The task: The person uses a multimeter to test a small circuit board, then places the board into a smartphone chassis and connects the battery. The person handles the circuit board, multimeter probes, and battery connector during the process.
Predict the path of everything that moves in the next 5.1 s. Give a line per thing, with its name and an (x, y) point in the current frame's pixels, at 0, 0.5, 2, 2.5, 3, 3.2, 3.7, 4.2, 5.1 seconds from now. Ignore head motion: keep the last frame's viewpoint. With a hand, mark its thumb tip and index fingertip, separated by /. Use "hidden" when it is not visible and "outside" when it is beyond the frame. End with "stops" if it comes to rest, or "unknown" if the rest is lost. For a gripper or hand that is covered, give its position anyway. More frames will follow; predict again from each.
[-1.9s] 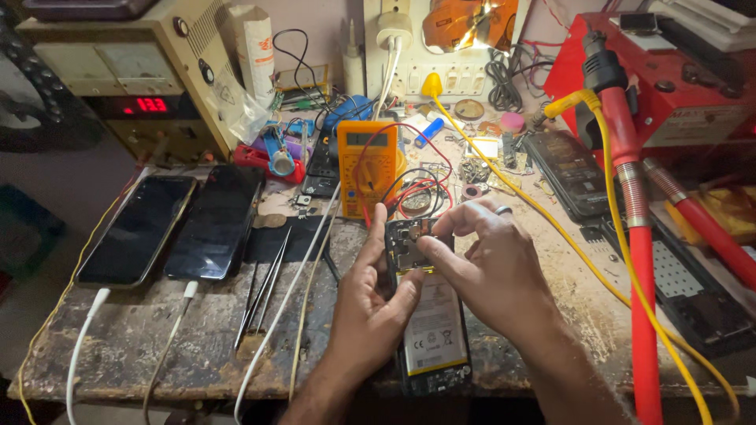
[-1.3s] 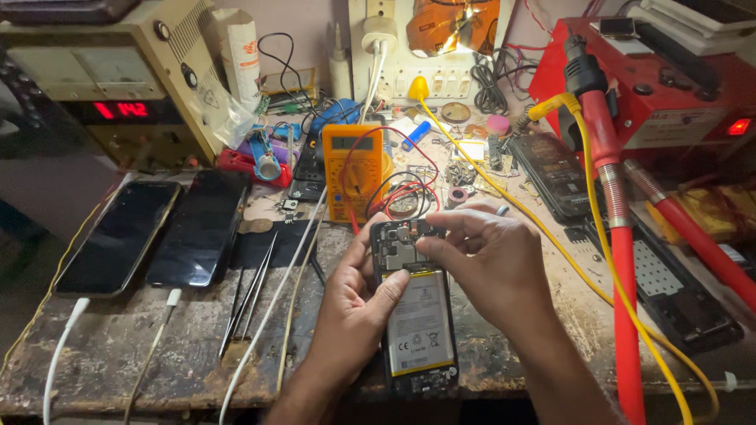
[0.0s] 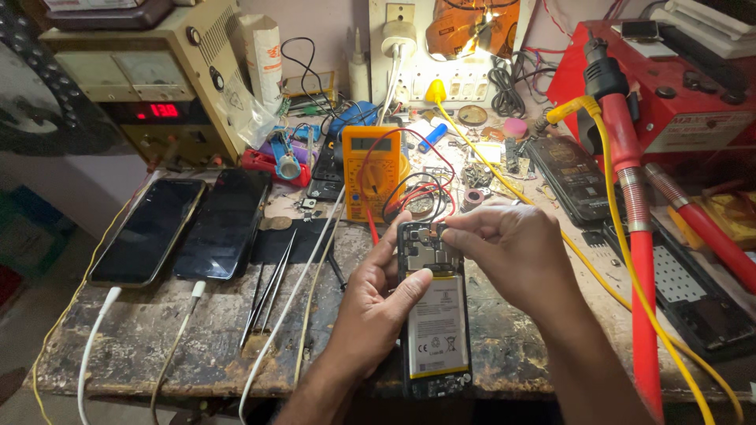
black smartphone chassis: (433, 309) (428, 308) (415, 313) (416, 314) (422, 317) (432, 318) (433, 317) (448, 319) (443, 311)
phone battery with yellow edges: (436, 326) (428, 323) (418, 330) (421, 332) (427, 341) (436, 347) (438, 344) (453, 340) (445, 332)
small phone circuit board: (425, 250) (424, 248) (406, 255) (405, 255) (411, 259) (422, 260) (423, 260) (437, 260) (432, 250)
left hand: (426, 275)/(410, 216) (418, 265)/(415, 220) (418, 264)/(399, 234) (417, 265)/(394, 236) (426, 272)/(400, 235) (437, 276)/(406, 236) (438, 275)/(410, 233) (450, 278)/(424, 232) (445, 262)/(419, 219)
right hand: (450, 238)/(452, 227) (449, 237)/(450, 210) (458, 277)/(445, 248) (445, 291)/(446, 274) (453, 285)/(461, 280) (461, 291)/(471, 290) (465, 280)/(477, 286) (477, 283)/(497, 250) (466, 258)/(479, 248)

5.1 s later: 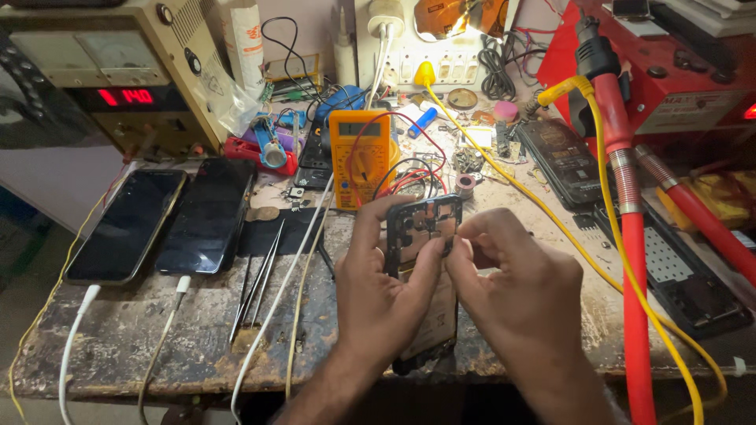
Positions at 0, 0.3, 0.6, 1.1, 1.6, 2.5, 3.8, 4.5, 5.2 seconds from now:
black smartphone chassis: (435, 293) (426, 266) (417, 262) (417, 277) (409, 268) (411, 264) stops
phone battery with yellow edges: (437, 313) (430, 292) (422, 283) (418, 291) (412, 281) stops
small phone circuit board: (423, 231) (417, 207) (406, 204) (402, 222) (402, 214) (401, 208) (401, 208) (406, 210) (408, 210)
left hand: (436, 244)/(409, 200) (432, 220)/(407, 182) (422, 212)/(402, 182) (422, 228)/(397, 210) (412, 216)/(395, 198) (413, 213)/(394, 192) (411, 212)/(396, 190) (415, 215)/(399, 195) (418, 215)/(402, 191)
right hand: (457, 239)/(470, 229) (449, 213)/(452, 206) (435, 209)/(434, 204) (431, 235)/(427, 233) (448, 219)/(439, 213) (445, 220)/(430, 219) (446, 265)/(446, 228) (450, 253)/(443, 240) (449, 237)/(446, 215)

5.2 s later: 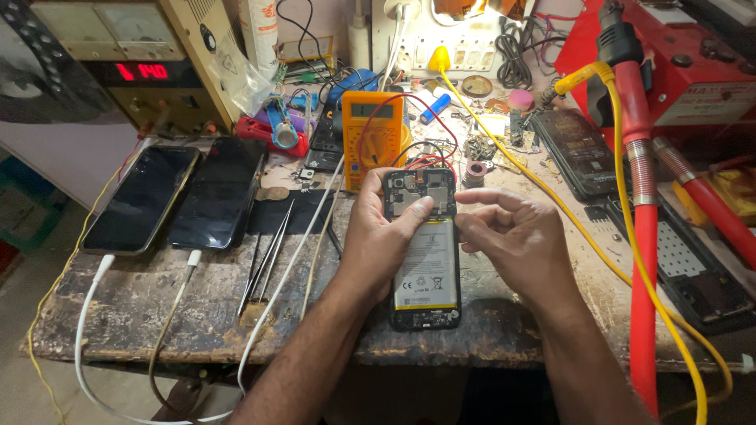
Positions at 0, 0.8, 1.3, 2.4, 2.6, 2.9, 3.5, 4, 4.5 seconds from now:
left hand: (429, 200)/(414, 175) (445, 202)/(419, 176) (444, 200)/(420, 177) (448, 205)/(418, 177) stops
right hand: (460, 222)/(457, 201) (460, 222)/(453, 204) (462, 222)/(458, 210) (465, 221)/(466, 209) (465, 219)/(464, 207) (463, 207)/(461, 203) stops

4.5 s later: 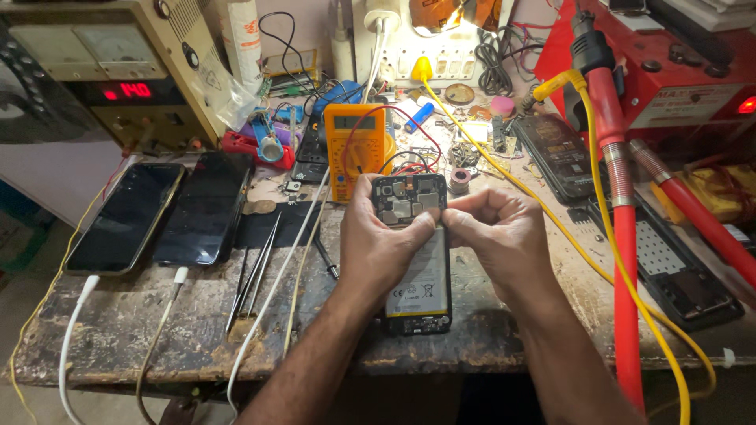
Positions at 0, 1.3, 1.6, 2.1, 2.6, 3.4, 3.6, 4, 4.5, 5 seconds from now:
black smartphone chassis: (415, 254) (420, 253) (422, 254) (420, 255) (420, 256) (421, 250) (421, 250) (409, 229) stops
phone battery with yellow edges: (417, 270) (422, 269) (424, 271) (421, 271) (422, 271) (426, 266) (426, 266) (415, 243) stops
small phone circuit board: (409, 198) (414, 198) (414, 199) (414, 201) (414, 200) (412, 196) (413, 195) (392, 179) (391, 172) (394, 173)
left hand: (432, 215)/(407, 186) (437, 212)/(412, 183) (435, 212)/(411, 183) (439, 215)/(411, 185) (438, 216)/(409, 185) (413, 218)/(401, 182) (417, 217)/(405, 176) (406, 204)/(377, 157) (385, 187)/(387, 160) (364, 182)/(389, 174)
right hand: (447, 214)/(449, 210) (454, 212)/(456, 191) (452, 216)/(456, 194) (449, 215)/(459, 194) (451, 213)/(470, 188) (440, 220)/(451, 193) (442, 223)/(455, 194) (437, 233)/(424, 215) (439, 226)/(422, 210) (432, 253)/(423, 205)

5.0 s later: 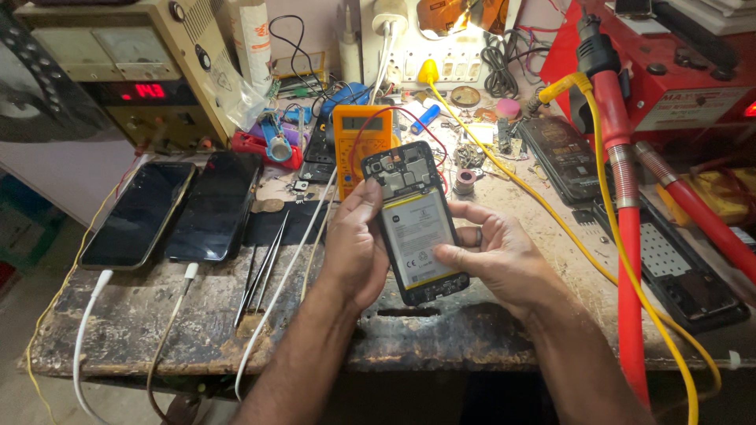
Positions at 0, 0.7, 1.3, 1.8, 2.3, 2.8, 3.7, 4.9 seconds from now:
black smartphone chassis: (416, 223) (409, 221) (427, 208) (441, 218) (430, 215) (418, 204) (410, 239) (422, 268)
phone battery with yellow edges: (421, 238) (414, 236) (430, 223) (445, 235) (435, 232) (489, 209) (465, 260) (476, 274)
small phone circuit board: (400, 172) (394, 169) (415, 157) (439, 168) (426, 165) (408, 156) (406, 185) (421, 212)
left hand: (370, 182)/(396, 174) (401, 198)/(392, 169) (391, 190)/(415, 183) (415, 200)/(438, 197) (400, 196)/(426, 193) (385, 189)/(405, 193) (391, 195)/(400, 197) (406, 195)/(410, 209)
right hand: (436, 252)/(428, 205) (439, 252)/(422, 211) (446, 228)/(446, 177) (456, 194)/(466, 182) (451, 199)/(458, 185) (512, 175)/(526, 156) (456, 221)/(461, 208) (441, 215)/(445, 186)

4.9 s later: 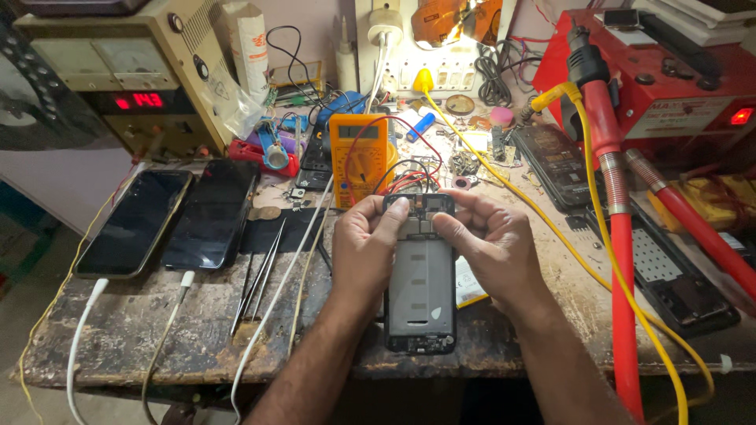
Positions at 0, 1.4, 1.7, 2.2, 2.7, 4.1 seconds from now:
left hand: (404, 202)/(408, 216) (432, 221)/(429, 206) (431, 221)/(425, 207) (424, 216)/(420, 208) (423, 215)/(420, 204) (417, 211)/(412, 198)
right hand: (439, 221)/(442, 193) (453, 208)/(443, 195) (452, 207)/(442, 194) (444, 208)/(437, 190) (445, 208)/(438, 190) (437, 223)/(456, 186)

